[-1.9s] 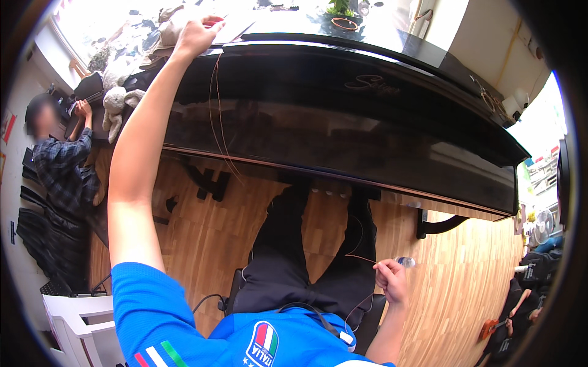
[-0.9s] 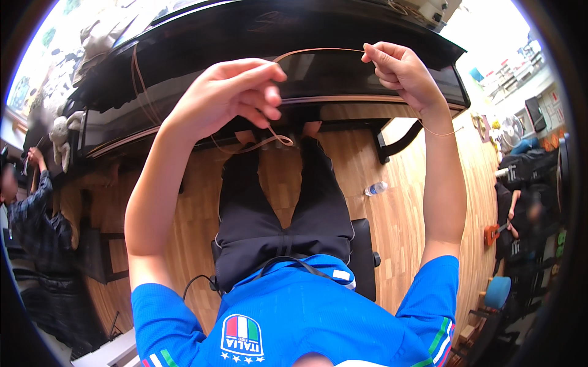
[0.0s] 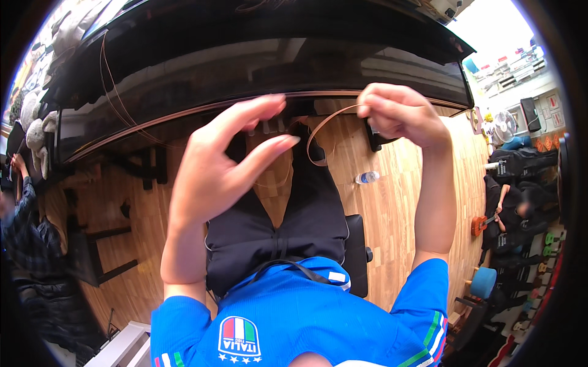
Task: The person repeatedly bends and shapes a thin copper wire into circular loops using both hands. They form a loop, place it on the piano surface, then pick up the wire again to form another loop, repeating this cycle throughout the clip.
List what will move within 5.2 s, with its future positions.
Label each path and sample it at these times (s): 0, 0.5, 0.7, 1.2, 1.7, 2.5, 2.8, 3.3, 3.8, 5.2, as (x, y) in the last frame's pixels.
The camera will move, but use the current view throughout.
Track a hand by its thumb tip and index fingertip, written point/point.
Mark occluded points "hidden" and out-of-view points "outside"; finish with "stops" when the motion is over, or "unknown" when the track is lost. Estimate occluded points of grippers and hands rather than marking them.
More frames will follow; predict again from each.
thin copper wire: (311, 142) (287, 126) (299, 87) (307, 146) (349, 102) (354, 125) (347, 89) (306, 74) (265, 29) (261, 30)
left hand: (280, 150)/(280, 100) (289, 108)/(295, 110) (279, 101)/(288, 101) (309, 148)/(307, 143) (311, 131)/(318, 134) (310, 126)/(316, 123) (322, 124)/(325, 119) (285, 61)/(293, 64) (253, 14)/(265, 23) (240, 16)/(254, 24)
right hand: (373, 98)/(364, 113) (327, 109)/(318, 129) (382, 85)/(374, 94) (314, 127)/(308, 123) (417, 99)/(400, 93) (409, 124)/(406, 151) (382, 75)/(366, 64) (327, 56)/(320, 87) (281, 15)/(269, 28) (301, 19)/(272, 28)

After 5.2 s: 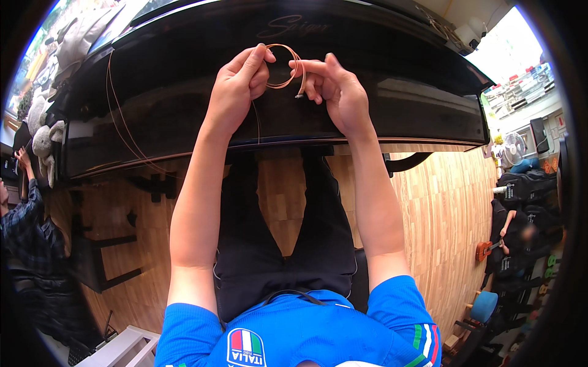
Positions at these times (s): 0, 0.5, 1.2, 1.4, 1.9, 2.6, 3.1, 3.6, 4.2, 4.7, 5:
thin copper wire: (281, 67) (293, 76) (293, 69) (283, 65) (291, 69) (309, 57) (293, 61) (302, 56) (296, 56) (279, 45) (284, 46)
left hand: (259, 48)/(273, 58) (275, 56)/(288, 71) (275, 55)/(289, 63) (264, 48)/(280, 58) (270, 52)/(286, 58) (280, 62)/(283, 54) (290, 69)/(294, 55) (294, 75)/(295, 61) (280, 62)/(292, 61) (263, 50)/(281, 52) (266, 50)/(284, 58)
right hand: (326, 57)/(293, 64) (309, 81)/(291, 73) (319, 66)/(310, 59) (325, 62)/(315, 54) (309, 78)/(299, 79) (337, 63)/(325, 65) (317, 65)/(308, 69) (324, 62)/(314, 65) (324, 62)/(311, 62) (333, 60)/(316, 51) (332, 60)/(322, 51)

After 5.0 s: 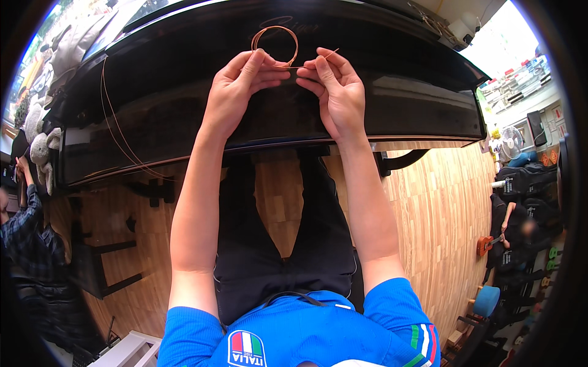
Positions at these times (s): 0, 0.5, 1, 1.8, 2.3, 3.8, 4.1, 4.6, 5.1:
thin copper wire: (276, 48) (289, 67) (289, 70) (243, 9) outside stops
thin copper wire: (113, 114) (113, 114) (113, 114) (113, 114) (113, 114) (100, 141) (93, 142) (64, 170) (63, 158)
left hand: (258, 53)/(276, 60) (270, 59)/(278, 75) (273, 61)/(277, 80) (224, 11)/(234, 14) outside (91, 51)/(107, 51) (99, 44)/(111, 45) (81, 32)/(92, 34) (76, 48)/(82, 53)
right hand: (325, 60)/(315, 52) (308, 67)/(297, 62) (313, 68)/(306, 54) (310, 63)/(305, 56) (310, 65)/(305, 57) (142, 69)/(144, 52) (110, 71)/(118, 42) (109, 76)/(123, 35) (112, 77)/(123, 37)

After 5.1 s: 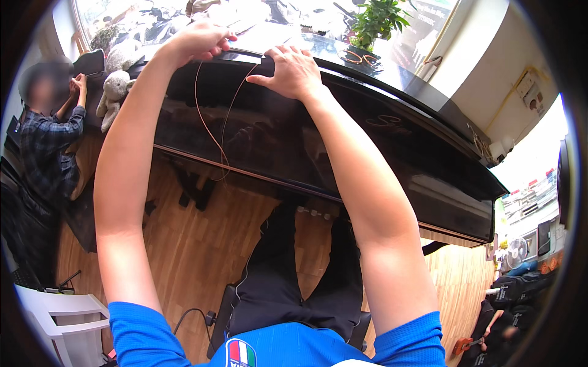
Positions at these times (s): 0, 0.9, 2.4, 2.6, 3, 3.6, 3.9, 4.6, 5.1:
thin copper wire: (202, 117) (229, 147) (229, 104) (235, 93) (242, 95) (298, 19) (294, 22) (285, 50) (284, 45)
thin copper wire: (226, 119) (226, 119) (246, 114) (220, 143) (219, 139) (223, 157) (225, 166) (230, 170) (233, 156)
left hand: (235, 30)/(233, 39) (285, 33)/(278, 39) (274, 14)/(280, 14) (272, 16)/(275, 15) (274, 17)/(284, 19) (297, 17)/(297, 21) (288, 17)/(289, 18) (286, 11)/(290, 20) (283, 7)/(293, 20)
right hand: (250, 80)/(270, 52) (249, 80)/(269, 50) (300, 25)/(299, 27) (309, 25)/(309, 27) (302, 21)/(309, 15) (294, 22)/(301, 17) (294, 21)/(302, 22) (290, 53)/(291, 51) (295, 56)/(296, 57)

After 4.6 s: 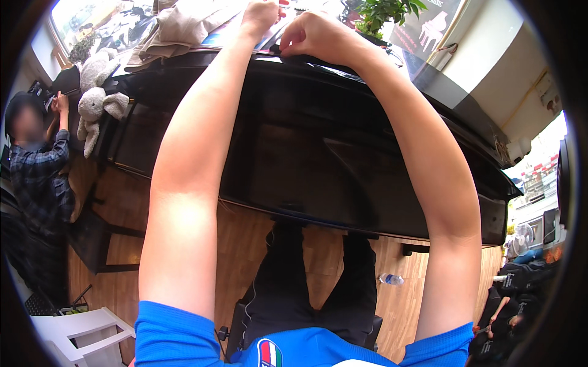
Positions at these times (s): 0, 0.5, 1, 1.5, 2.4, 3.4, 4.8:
thin copper wire: (276, 46) (271, 39) (267, 30) (247, 54) (351, 252) hidden (422, 193)
thin copper wire: (222, 204) (223, 197) (229, 189) (230, 181) (281, 238) stops
left hand: outside/(279, 4) outside/(283, 4) outside/(281, 4) outside/(275, 3) (283, 19)/(274, 21) (267, 117)/(247, 100) (418, 193)/(415, 195)
right hand: (282, 48)/(282, 45) (289, 50)/(291, 51) (296, 54)/(292, 49) (330, 33)/(331, 23) (397, 262)/(399, 259) (476, 304)/(475, 304) (482, 197)/(478, 189)

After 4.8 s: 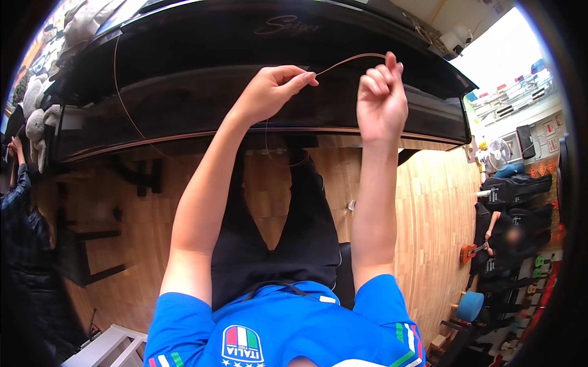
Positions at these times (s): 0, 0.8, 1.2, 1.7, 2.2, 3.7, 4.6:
thin copper wire: (317, 75) (331, 96) (341, 64) (326, 94) (368, 72) (297, 63) (299, 76)
left hand: (312, 77)/(315, 83) (320, 87)/(322, 93) (315, 76)/(320, 84) (324, 96)/(324, 98) (316, 83)/(321, 87) (283, 54)/(291, 66) (287, 56)/(291, 74)
right hand: (401, 64)/(387, 54) (350, 108)/(350, 130) (403, 58)/(389, 39) (329, 88)/(326, 98) (408, 69)/(390, 50) (318, 50)/(300, 59) (316, 60)/(297, 67)

